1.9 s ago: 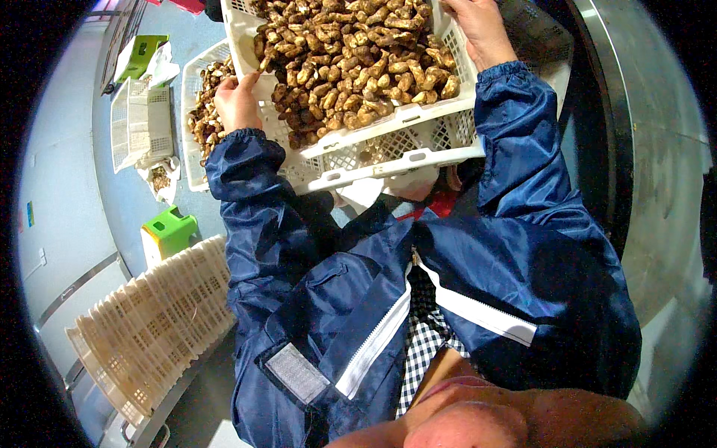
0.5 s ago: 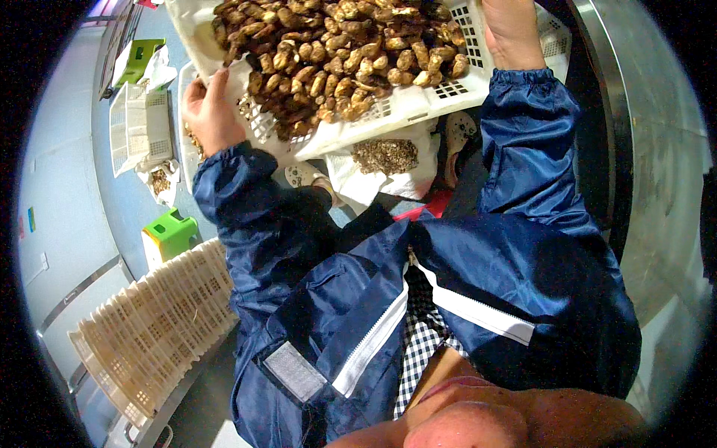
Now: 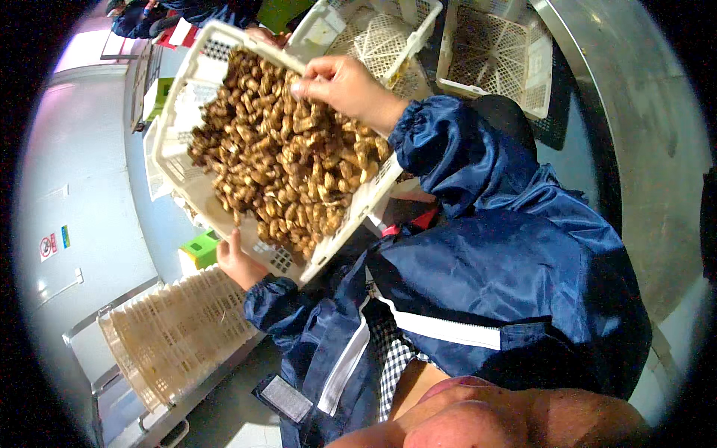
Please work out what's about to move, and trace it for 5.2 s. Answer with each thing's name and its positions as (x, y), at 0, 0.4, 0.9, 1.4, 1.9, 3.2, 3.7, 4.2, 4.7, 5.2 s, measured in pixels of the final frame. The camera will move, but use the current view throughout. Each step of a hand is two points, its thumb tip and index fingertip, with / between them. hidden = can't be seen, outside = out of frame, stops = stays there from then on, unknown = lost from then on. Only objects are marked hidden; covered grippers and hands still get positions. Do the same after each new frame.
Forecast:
white plastic crate full of brown mushrooms: (286, 151) (283, 158) (282, 150) (313, 109) (306, 112) (310, 98) (316, 89) stops
small metal scraping blade: hidden hidden hidden hidden hidden (360, 55) (366, 69) (319, 78) (319, 81) (291, 43)
left hand: (234, 230)/(233, 230) (248, 237)/(246, 237) (242, 229)/(241, 226) (264, 193)/(264, 194) (264, 197)/(265, 198) (257, 141)/(260, 144) (272, 117)/(265, 119) (205, 64)/(174, 55) (226, 147)/(206, 141) (243, 125)/(229, 128)
right hand: (293, 90)/(303, 95) (283, 92)/(293, 95) (293, 86)/(305, 91) (321, 51)/(330, 58) (312, 58)/(318, 64) (356, 51)/(361, 59) (372, 65)/(374, 70) (321, 77)/(331, 83) (322, 76)/(328, 81) (296, 44)/(287, 40)

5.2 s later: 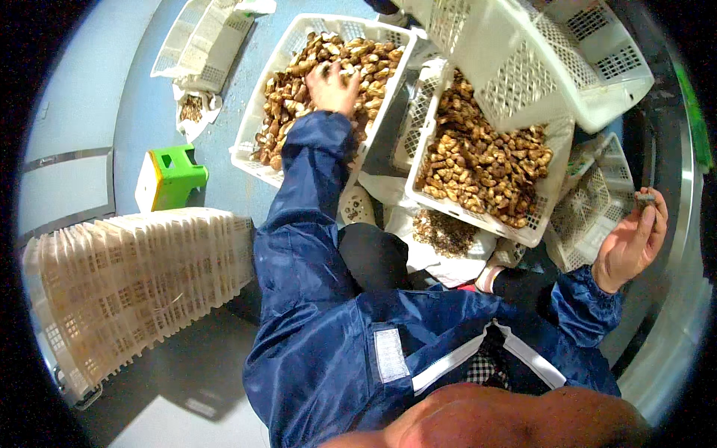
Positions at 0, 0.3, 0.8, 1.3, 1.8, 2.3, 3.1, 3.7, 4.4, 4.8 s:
small metal scraping blade: (644, 198) (622, 171) (608, 175) (599, 187) (599, 216) (585, 218) (511, 257) (516, 254) (521, 261) (514, 257)
brown mushroom: hidden hidden hidden hidden hidden hidden (481, 235) (500, 250) (497, 253) (505, 252)
left hand: (360, 79)/(335, 65) (318, 72)/(297, 62) (319, 152)/(313, 133) (460, 146)/(457, 133) (449, 148)/(448, 136) (455, 148)/(455, 138) (488, 247)/(490, 225) (498, 260)/(506, 240) (503, 265)/(504, 242) (504, 261)/(504, 249)
right hand: (649, 209)/(648, 199) (627, 182)/(626, 172) (612, 181)/(610, 172) (600, 204)/(595, 198) (602, 219)/(595, 215) (588, 224)/(584, 222) (517, 266)/(523, 262) (519, 260)/(520, 256) (525, 270)/(521, 266) (521, 264)/(517, 258)

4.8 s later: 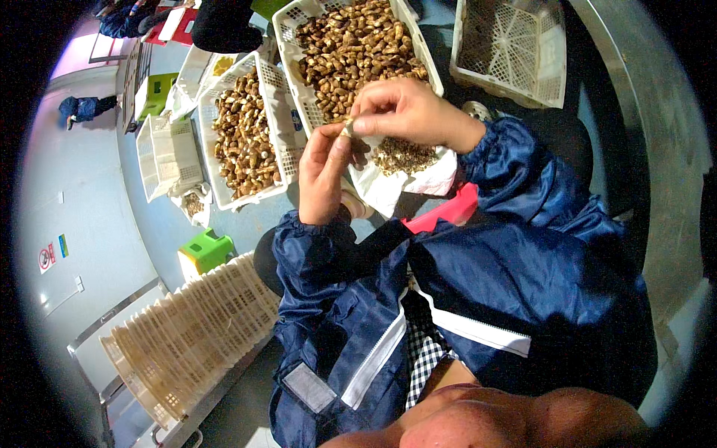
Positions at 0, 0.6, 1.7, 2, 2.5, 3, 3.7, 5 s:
small metal scraping blade: (350, 127) (360, 121) (398, 131) (398, 126) (398, 117) (397, 107) (390, 114) (399, 116)
brown mushroom: (346, 130) (354, 134) (388, 136) (359, 126) hidden hidden hidden hidden
left hand: (344, 136)/(352, 127) (338, 134)/(359, 131) (388, 140)/(402, 130) (359, 108)/(367, 103) (381, 90)/(364, 80) (390, 121)/(390, 103) (385, 132)/(379, 111) (378, 134)/(374, 120)
right hand: (359, 126)/(363, 124) (364, 125)/(376, 124) (411, 132)/(408, 127) (423, 130)/(430, 123) (415, 121)/(419, 117) (409, 107)/(415, 103) (396, 112)/(401, 111) (398, 117)/(400, 121)

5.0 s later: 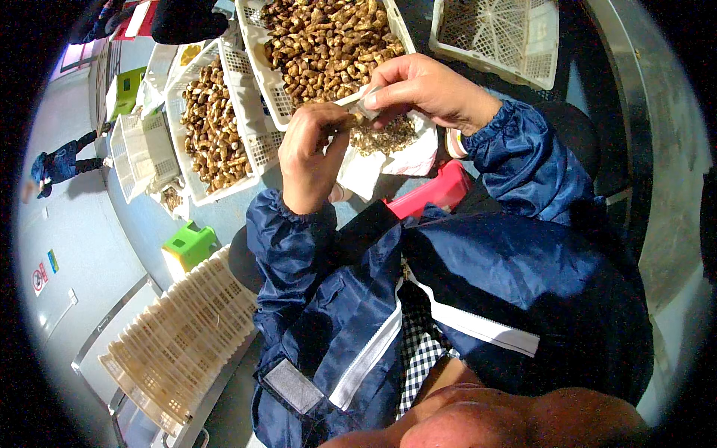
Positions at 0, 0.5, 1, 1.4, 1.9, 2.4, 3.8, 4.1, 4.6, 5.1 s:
small metal scraping blade: (366, 104) (362, 99) (358, 98) (359, 97) (349, 111) (369, 94) (352, 100) (349, 101) (351, 107) (357, 92)
left hand: (344, 125)/(338, 112) (346, 121)/(346, 109) (344, 117)/(349, 104) (337, 110)/(350, 104) (331, 110)/(344, 106) (335, 110)/(350, 112) (338, 110)/(341, 90) (343, 116)/(337, 95) (344, 118)/(329, 102) (342, 115)/(339, 103)
right hand: (365, 106)/(368, 110) (362, 96)/(370, 104) (362, 97)/(370, 101) (362, 97)/(369, 99) (356, 109)/(362, 104) (373, 100)/(375, 94) (364, 102)/(373, 94) (358, 100)/(367, 95) stops

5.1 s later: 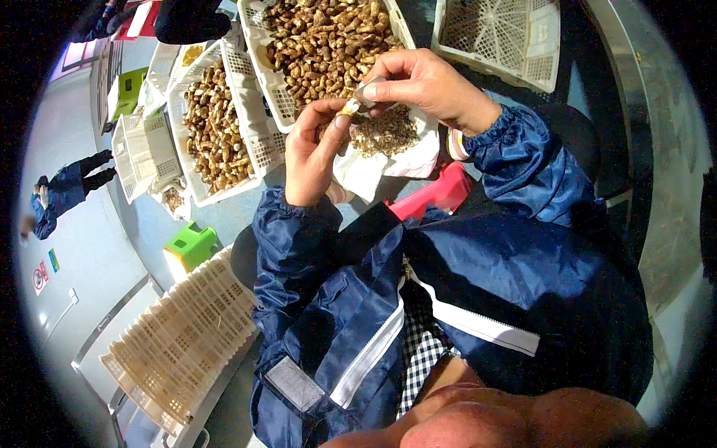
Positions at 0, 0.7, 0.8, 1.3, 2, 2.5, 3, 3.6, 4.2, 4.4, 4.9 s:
small metal scraping blade: (363, 94) (359, 98) (355, 101) (358, 93) (352, 110) hidden hidden (365, 98) (355, 97) (360, 93) (352, 105)
brown mushroom: (348, 110) (345, 108) (344, 108) (347, 112) (341, 117) (223, 121) hidden hidden hidden hidden hidden
brown mushroom: hidden hidden hidden hidden hidden hidden hidden (352, 96) (341, 108) stops
left hand: (347, 116)/(345, 104) (341, 112)/(343, 101) (339, 112)/(343, 100) (335, 108)/(345, 101) (329, 108)/(347, 104) (196, 129)/(210, 112) (339, 61)/(328, 53) (346, 102)/(351, 84) (348, 117)/(340, 100) (355, 117)/(340, 100) (345, 123)/(340, 117)
right hand: (366, 98)/(370, 100) (364, 97)/(367, 102) (363, 99)/(366, 102) (361, 97)/(369, 101) (361, 110)/(365, 104) (381, 122)/(392, 115) (384, 128)/(391, 121) (372, 96)/(376, 88) (362, 100)/(368, 98) (365, 96)/(371, 94) (362, 102)/(364, 105)

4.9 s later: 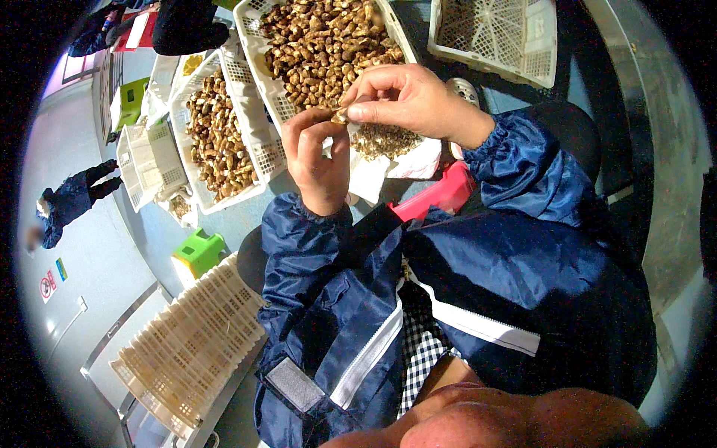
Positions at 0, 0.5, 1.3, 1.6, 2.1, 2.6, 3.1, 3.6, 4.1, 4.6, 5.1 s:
small metal scraping blade: (345, 113) (355, 105) (390, 45) (392, 26) (389, 26) (348, 107) (352, 97) (346, 108) (351, 113) (353, 105) (344, 121)
left hand: (341, 131)/(335, 126) (340, 132)/(338, 133) (212, 144)/(195, 139) (350, 75)/(339, 64) (367, 60)/(358, 52) (347, 124)/(333, 101) (344, 128)/(334, 108) (348, 124)/(341, 105) (338, 122)/(351, 112) (336, 122)/(349, 113) (326, 121)/(343, 114)
right hand: (355, 110)/(358, 112) (356, 107)/(361, 111) (387, 48)/(393, 56) (392, 21)/(396, 32) (391, 26)/(398, 35) (358, 110)/(369, 102) (354, 98)/(359, 102) (354, 105)/(360, 106) (356, 112)/(360, 109) (355, 109)/(361, 109) (351, 117)/(352, 112)

